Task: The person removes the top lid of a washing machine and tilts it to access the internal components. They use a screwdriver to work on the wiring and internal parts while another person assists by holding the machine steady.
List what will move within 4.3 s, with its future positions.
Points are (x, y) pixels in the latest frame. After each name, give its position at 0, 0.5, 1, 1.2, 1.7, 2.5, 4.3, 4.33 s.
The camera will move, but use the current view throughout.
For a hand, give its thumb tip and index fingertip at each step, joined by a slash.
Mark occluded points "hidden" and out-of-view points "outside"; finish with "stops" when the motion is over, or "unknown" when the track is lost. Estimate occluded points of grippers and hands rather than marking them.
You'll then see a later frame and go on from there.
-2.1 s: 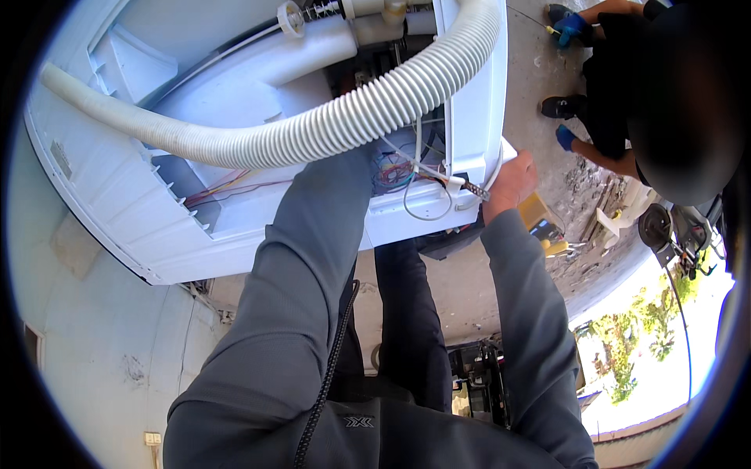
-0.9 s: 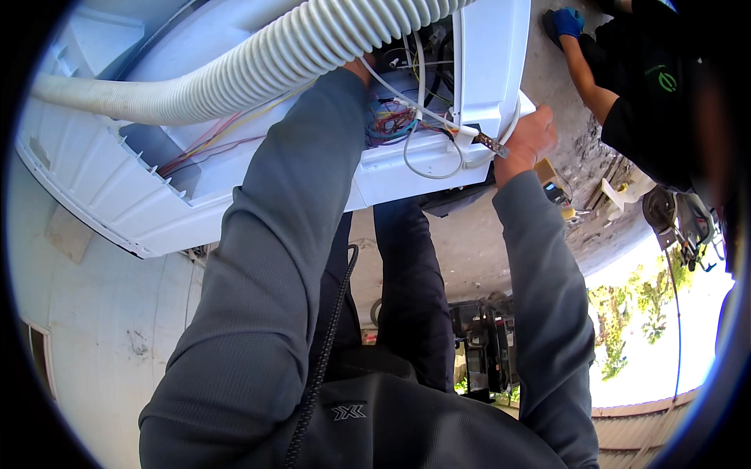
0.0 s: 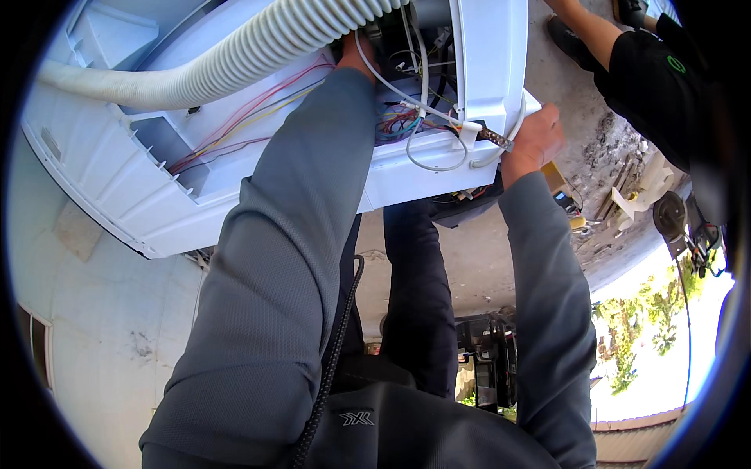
left hand: (378, 14)/(392, 16) (326, 74)/(326, 87) (291, 87)/(290, 79) (270, 77)/(271, 71) (253, 55)/(255, 50) (265, 62)/(266, 60) (291, 82)/(291, 75) (290, 82)/(289, 76)
right hand: (549, 107)/(534, 106) (547, 98)/(528, 100) (450, 197)/(458, 188) (425, 232)/(423, 229) (426, 230)/(421, 226) (422, 229)/(418, 226) (410, 220)/(407, 217) (410, 218)/(407, 215)

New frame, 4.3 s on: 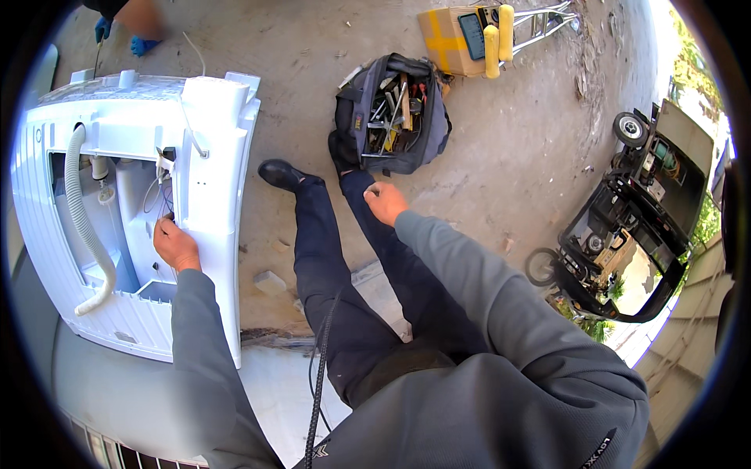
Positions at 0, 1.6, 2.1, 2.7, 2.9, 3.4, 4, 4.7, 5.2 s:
metal T-handle socket wrench: hidden (165, 181) (169, 141) (190, 124) (179, 134) (178, 132) (202, 136) (177, 173) (172, 188)
left hand: (163, 218)/(171, 213) (187, 203)/(196, 212) (188, 201)/(195, 211) (189, 205)/(195, 214) (189, 203)/(195, 213) (188, 203)/(195, 214) (182, 212)/(177, 204) (177, 177)/(183, 191) (171, 196)/(171, 198)
right hand: (366, 192)/(368, 191) (167, 206)/(175, 206) (175, 157)/(181, 161) (196, 156)/(200, 157) (182, 157)/(192, 158) (181, 156)/(191, 157) (205, 169)/(206, 176) (169, 189)/(175, 194) (164, 212)/(174, 207)

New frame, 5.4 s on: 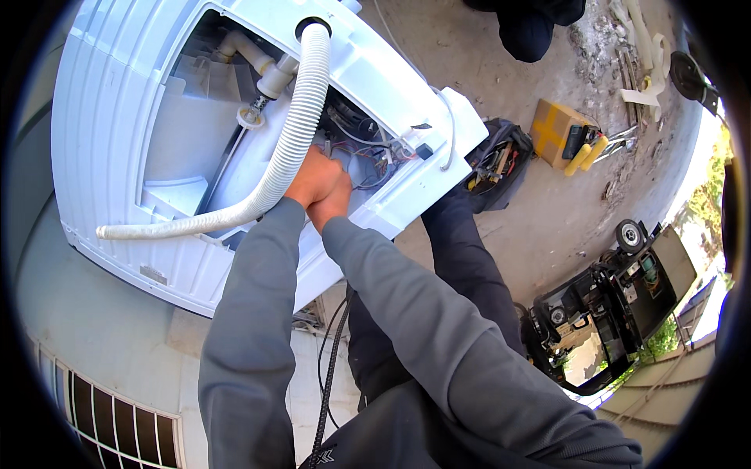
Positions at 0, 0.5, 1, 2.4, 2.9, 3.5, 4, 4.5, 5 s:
metal T-handle socket wrench: (326, 150) (326, 150) (328, 150) (317, 148) (323, 141) (327, 133) (312, 142) (313, 147) (335, 164)
left hand: (334, 163)/(317, 157) (332, 161)/(315, 158) (328, 158)/(318, 161) (325, 158)/(332, 162) (329, 149)/(330, 152) (334, 144)/(329, 148) (327, 145)/(326, 146) (324, 151)/(327, 156) (313, 176)/(332, 171)
right hand: (303, 174)/(313, 170) (302, 176)/(312, 171) (302, 175)/(310, 169) (298, 185)/(301, 171) (304, 185)/(304, 173) (306, 183)/(307, 171) (304, 186)/(302, 178) (296, 180)/(297, 168) (321, 164)/(325, 171)

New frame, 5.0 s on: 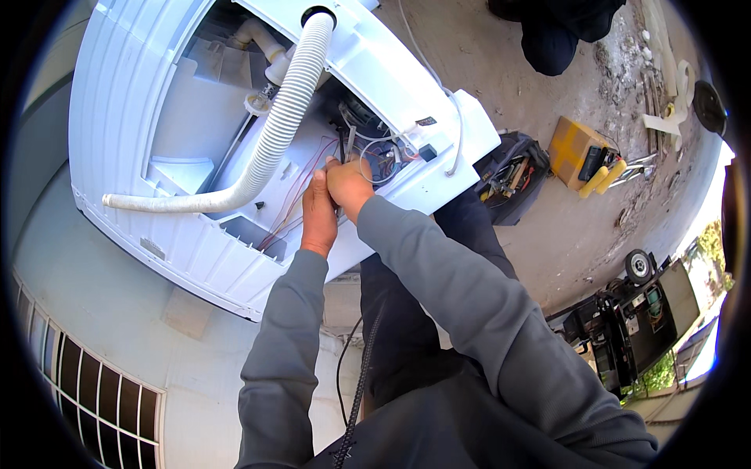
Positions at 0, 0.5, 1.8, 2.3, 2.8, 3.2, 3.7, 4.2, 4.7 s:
metal T-handle socket wrench: (341, 158) (356, 165) (363, 161) stops
left hand: (316, 168)/(338, 166) (360, 179)/(356, 186) stops
right hand: (327, 157)/(332, 165) (424, 131)/(429, 102) (447, 76)/(451, 80) stops

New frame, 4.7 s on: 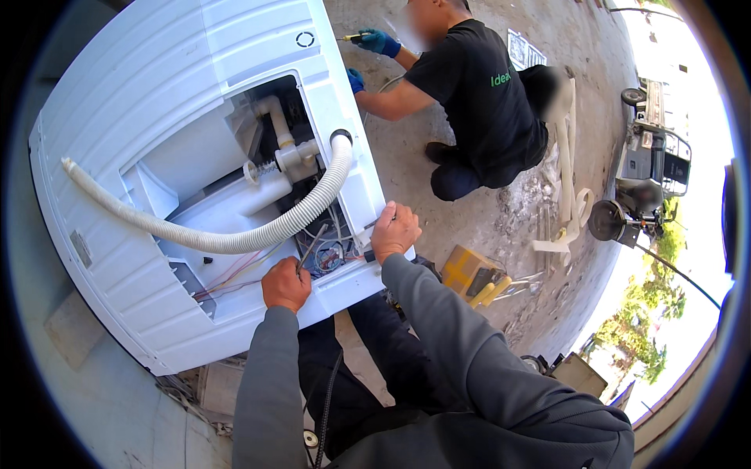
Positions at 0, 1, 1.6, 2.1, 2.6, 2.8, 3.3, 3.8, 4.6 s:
metal T-handle socket wrench: (306, 253) hidden (306, 254) (308, 253) (309, 253) (308, 252) (306, 244) (286, 225) (273, 177)
grey cable with white connector and black tag: (364, 232) (364, 232) (364, 232) (364, 232) (364, 232) (364, 232) (336, 230) (341, 252) hidden
right hand: (390, 205)/(389, 209) (389, 205)/(389, 209) (389, 205)/(389, 209) (390, 205)/(390, 208) (393, 201)/(392, 205) (393, 200)/(392, 204) (340, 239)/(335, 230) (356, 260)/(354, 253) (360, 273)/(357, 269)

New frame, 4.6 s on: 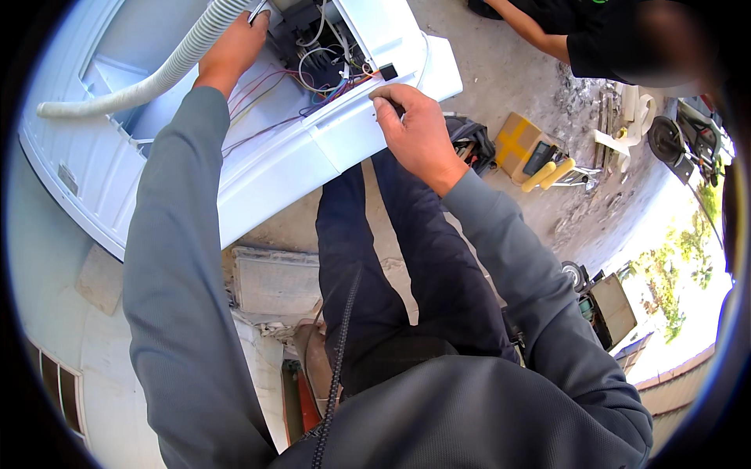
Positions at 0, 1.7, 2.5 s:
metal T-handle socket wrench: (257, 11) (287, 55) (242, 116)
left hand: (269, 11)/(249, 28) (291, 63)/(283, 75) (241, 120)/(249, 115)
right hand: (380, 103)/(377, 99) (381, 99)/(379, 94) (376, 129)/(372, 126)

